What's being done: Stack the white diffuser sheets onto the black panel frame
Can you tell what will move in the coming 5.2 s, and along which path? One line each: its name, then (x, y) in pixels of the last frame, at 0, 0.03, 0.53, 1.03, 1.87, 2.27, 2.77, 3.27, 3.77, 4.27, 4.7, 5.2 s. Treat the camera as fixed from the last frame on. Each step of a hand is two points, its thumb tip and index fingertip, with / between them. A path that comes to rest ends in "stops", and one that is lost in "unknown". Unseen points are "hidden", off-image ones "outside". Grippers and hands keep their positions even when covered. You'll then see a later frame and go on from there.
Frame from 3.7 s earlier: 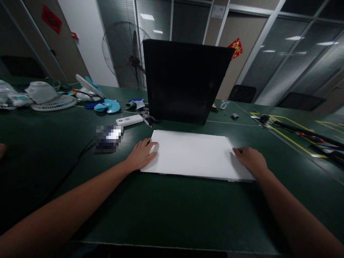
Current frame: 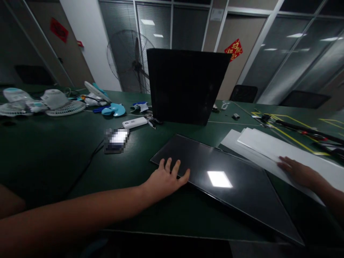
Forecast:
black panel frame: (220, 176) (214, 176) (184, 152) (179, 153) (182, 152) (182, 152) (182, 152) hidden hidden hidden hidden hidden
white matte diffuser sheet: (288, 158) (288, 158) (264, 147) (183, 150) (181, 151) (183, 150) (182, 150) (177, 150) (149, 143) (149, 141) hidden hidden
white translucent diffuser sheet: (258, 159) (258, 159) (258, 159) (258, 159) (274, 170) (280, 169) (283, 172) (254, 162) (203, 149) (197, 152) (190, 152) (189, 152)
left hand: (177, 180)/(189, 172) (172, 181)/(185, 173) (160, 176)/(174, 167) (165, 169)/(174, 166) (157, 171)/(163, 169) (157, 171)/(163, 168) (157, 170)/(166, 167) (157, 170)/(166, 168) (159, 169)/(167, 167) (159, 171)/(168, 161) (154, 148)/(145, 140) (155, 151)/(150, 141)
right hand: (279, 162)/(282, 162) (279, 162)/(283, 162) (252, 156)/(247, 147) (187, 166)/(177, 160) (231, 147)/(231, 142) (233, 147)/(235, 143) (229, 146)/(231, 145) (214, 143)/(215, 141) (195, 146)/(194, 141) (220, 150)/(223, 148) (222, 149)/(230, 144) (218, 151)/(224, 145)

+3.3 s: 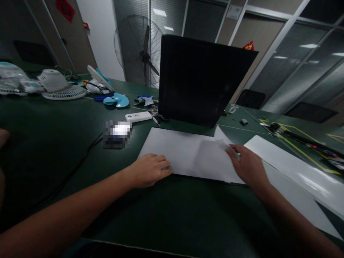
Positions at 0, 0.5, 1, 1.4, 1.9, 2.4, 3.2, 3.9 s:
white matte diffuser sheet: (185, 153) (156, 143) (156, 140) hidden hidden hidden hidden hidden
white translucent diffuser sheet: (269, 176) (211, 154) (201, 155) (195, 155) stops
white glossy sheet: (296, 168) (296, 168) (296, 168) (296, 168) (296, 168) (297, 170) (298, 172) (273, 157)
left hand: (162, 174)/(172, 172) (165, 173)/(174, 173) (164, 176)/(175, 165) (158, 148)/(149, 138) (159, 151)/(154, 139) stops
right hand: (228, 150)/(227, 147) (206, 151)/(204, 145) (230, 157)/(232, 154) (231, 156)/(239, 151) (227, 158)/(233, 151) unknown

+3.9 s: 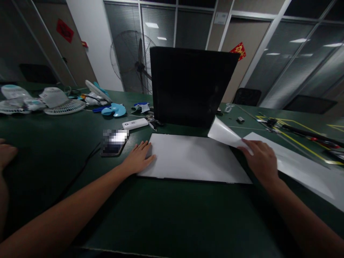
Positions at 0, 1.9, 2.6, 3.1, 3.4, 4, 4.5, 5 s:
white glossy sheet: (261, 152) (192, 158) (157, 156) (157, 156) (157, 156) (157, 156) (157, 156) hidden
white diffuser sheet: (301, 161) hidden (258, 161) (210, 156) (205, 158) (202, 158) (201, 158) (192, 157)

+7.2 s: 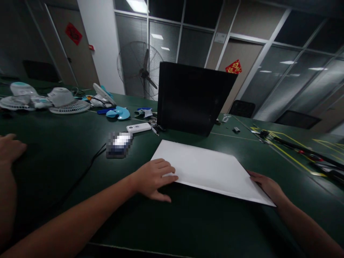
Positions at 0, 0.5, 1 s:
white diffuser sheet: (204, 168) (247, 209) (266, 198)
left hand: (172, 199)/(178, 179) (191, 204)/(195, 202) (214, 184)/(226, 185)

